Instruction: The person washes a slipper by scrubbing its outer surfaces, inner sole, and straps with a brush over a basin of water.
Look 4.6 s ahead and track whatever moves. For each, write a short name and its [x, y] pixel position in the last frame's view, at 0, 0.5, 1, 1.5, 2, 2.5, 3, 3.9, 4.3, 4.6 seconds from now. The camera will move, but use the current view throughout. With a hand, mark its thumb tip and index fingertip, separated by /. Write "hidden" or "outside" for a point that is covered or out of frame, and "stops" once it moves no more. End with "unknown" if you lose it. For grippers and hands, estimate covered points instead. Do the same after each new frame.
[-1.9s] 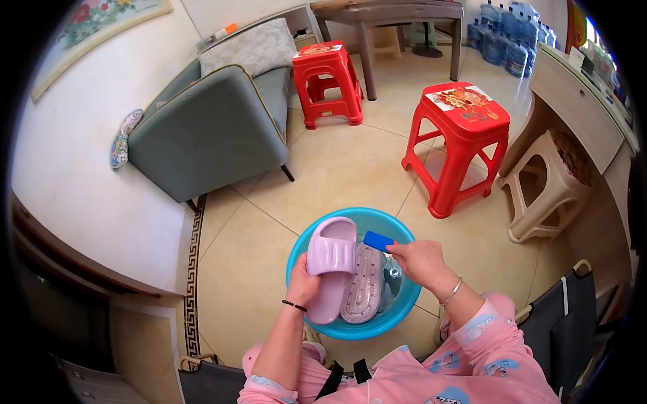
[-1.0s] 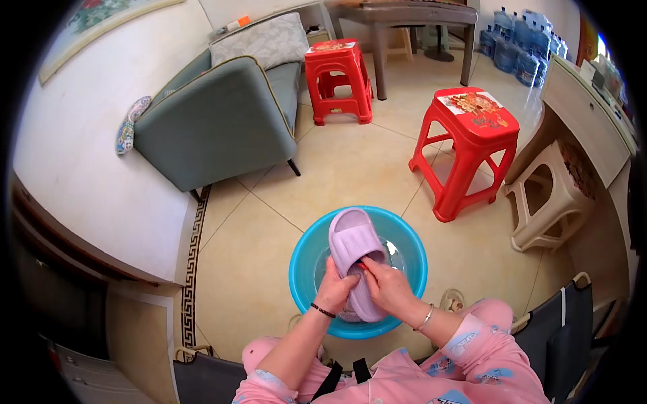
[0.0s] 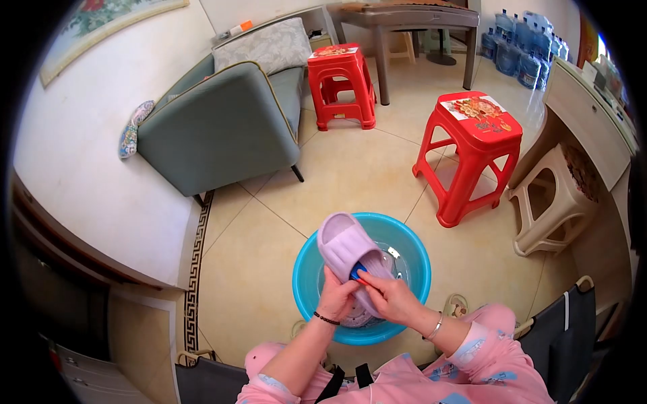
lilac slipper: [352, 261] [353, 261] [358, 266] [358, 265] [347, 258] [358, 266] [365, 267] [360, 262] [351, 257] [362, 263]
blue and orange scrub brush: [362, 276] [361, 278] [375, 273] [355, 250] [358, 276] [366, 274] [364, 239] [366, 264] [356, 278] [361, 248]
right hand: [369, 289]/[360, 274] [367, 286]/[365, 285] [381, 286]/[381, 282] [369, 281]/[367, 277] [367, 289]/[359, 271] [372, 286]/[365, 271] [370, 279]/[371, 264] [371, 282]/[369, 261] [363, 299]/[359, 273] [369, 280]/[367, 266]

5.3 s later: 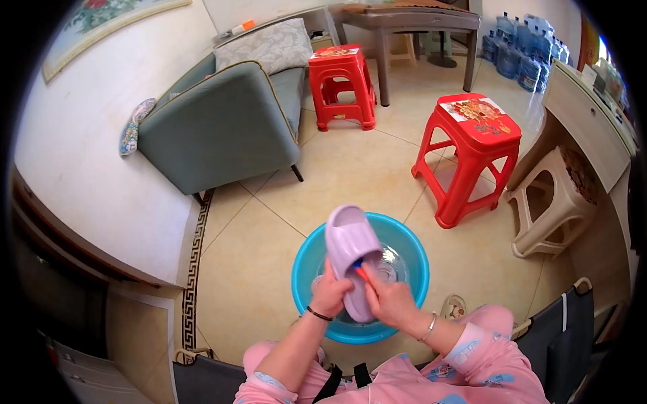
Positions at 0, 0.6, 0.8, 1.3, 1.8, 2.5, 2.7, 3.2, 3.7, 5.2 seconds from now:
lilac slipper: [353, 258] [367, 263] [348, 257] [354, 260] [360, 267] [351, 261] [362, 264] [363, 265] [349, 261] [364, 259]
blue and orange scrub brush: [362, 271] [373, 235] [364, 272] [367, 270] [367, 255] [358, 276] [370, 257] [371, 265] [354, 279] [378, 263]
left hand: [352, 286]/[342, 248] [369, 291]/[350, 252] [353, 283]/[335, 247] [356, 284]/[338, 247] [359, 288]/[349, 250] [329, 257]/[354, 251] [341, 260]/[363, 256] [343, 261]/[365, 257] [330, 257]/[353, 252] [367, 270]/[361, 240]
right hand: [367, 289]/[364, 270] [377, 270]/[381, 258] [369, 286]/[369, 267] [371, 287]/[374, 274] [372, 281]/[374, 273] [364, 298]/[361, 274] [372, 279]/[373, 257] [373, 278]/[373, 265] [361, 301]/[359, 275] [375, 276]/[377, 250]

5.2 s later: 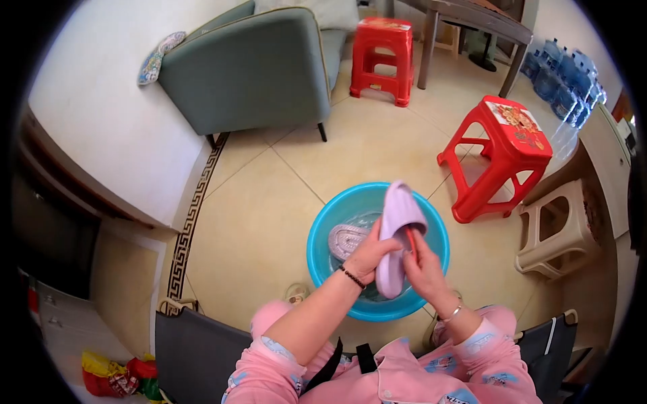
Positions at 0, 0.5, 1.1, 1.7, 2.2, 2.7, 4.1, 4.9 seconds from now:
lilac slipper: [399, 232] [400, 243] [380, 238] [380, 235] [375, 232] [378, 230] [388, 248] [384, 251]
blue and orange scrub brush: [411, 240] [414, 211] [396, 251] [398, 249] [397, 241] [396, 240] [401, 246] [375, 230]
left hand: [403, 244]/[398, 213] [379, 224]/[404, 229] [366, 217]/[388, 222] [367, 217]/[384, 222] [358, 209]/[381, 213] [358, 207]/[381, 210] [370, 228]/[392, 231] [338, 207]/[367, 193]
right hand: [407, 252]/[413, 226] [413, 245]/[413, 232] [402, 268]/[401, 253] [402, 265]/[402, 253] [401, 260]/[404, 241] [399, 261]/[404, 238] [405, 259]/[403, 247] [395, 273]/[392, 265]

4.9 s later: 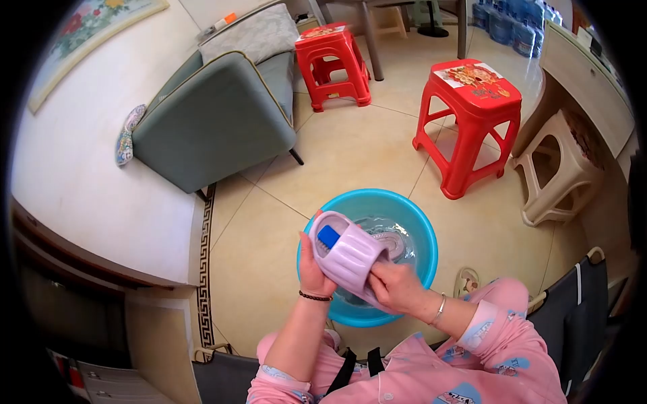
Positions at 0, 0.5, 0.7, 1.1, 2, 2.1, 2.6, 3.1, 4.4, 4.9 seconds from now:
blue and orange scrub brush: [338, 244] [332, 253] [337, 252] [352, 268] [338, 249] [349, 239] [340, 244] [335, 255] [360, 239] [342, 244]
left hand: [296, 234]/[323, 212] [295, 230]/[319, 211] [302, 229]/[329, 210] [290, 230]/[312, 210] [305, 231]/[329, 211] [307, 233]/[325, 212] [303, 228]/[326, 213] [294, 229]/[325, 212] [325, 237]/[338, 217] [312, 233]/[341, 221]

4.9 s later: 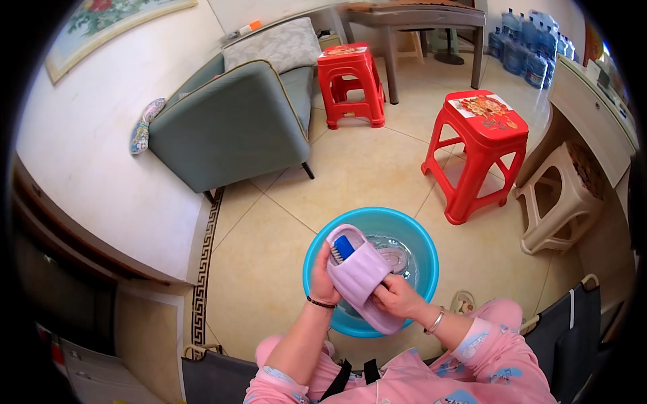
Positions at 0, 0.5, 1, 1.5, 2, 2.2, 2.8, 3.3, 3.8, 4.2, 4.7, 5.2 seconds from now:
lilac slipper: [363, 277] [361, 283] [373, 267] [350, 282] [359, 285] [364, 284] [356, 266] [338, 251] [354, 259] [364, 264] [360, 267] [360, 272]
blue and orange scrub brush: [351, 256] [347, 269] [368, 241] [364, 294] [379, 295] [364, 254] [351, 238] [365, 271] [356, 239] [364, 234] [348, 243] [351, 251]
left hand: [325, 242]/[352, 233] [321, 241]/[348, 231] [346, 256]/[376, 247] [303, 254]/[348, 241] [331, 276]/[361, 258] [336, 279]/[363, 261] [323, 252]/[354, 241] [308, 242]/[334, 230] [326, 252]/[351, 242] [340, 258]/[364, 247] [330, 255]/[357, 248] [325, 252]/[354, 244]
right hand: [370, 288]/[362, 285] [374, 297]/[369, 290] [381, 269]/[372, 264] [373, 307]/[361, 283] [378, 299]/[374, 277] [379, 294]/[374, 276] [372, 272]/[364, 265] [373, 283]/[365, 260] [370, 270]/[366, 257] [372, 270]/[368, 262] [368, 276]/[363, 272] [371, 284]/[368, 276]

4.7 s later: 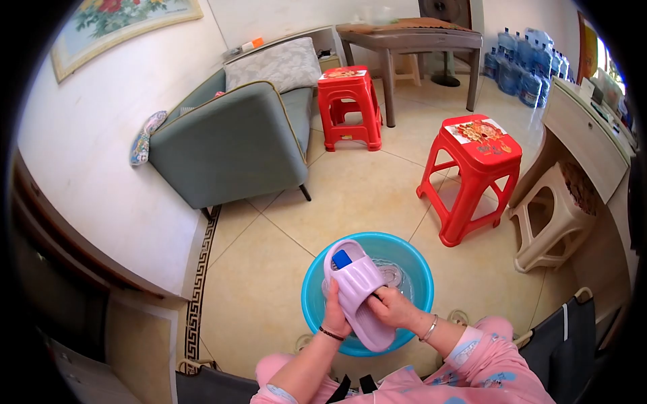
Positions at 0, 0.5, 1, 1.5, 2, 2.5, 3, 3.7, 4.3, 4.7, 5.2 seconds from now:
lilac slipper: [359, 290] [359, 295] [344, 282] [353, 284] [364, 287] [362, 291] [348, 287] [353, 283] [360, 287] [356, 290] [344, 280]
blue and orange scrub brush: [348, 268] [351, 276] [365, 304] [355, 265] [363, 258] [351, 268] [361, 305] [356, 264] [355, 259] [346, 269] [368, 299]
left hand: [331, 278]/[356, 271] [326, 276]/[353, 268] [313, 268]/[337, 257] [332, 279]/[353, 268] [344, 281]/[364, 272] [335, 278]/[359, 270] [318, 270]/[342, 261] [332, 277]/[353, 266] [338, 279]/[358, 271] [327, 274]/[351, 266] [312, 267]/[335, 255]
right hand: [367, 299]/[362, 295] [370, 306]/[367, 299] [372, 317]/[364, 295] [370, 296]/[367, 281] [374, 290]/[371, 286] [369, 297]/[364, 293] [370, 315]/[360, 297] [370, 295]/[367, 276] [371, 286]/[364, 281] [367, 297]/[360, 290] [378, 310]/[363, 288]

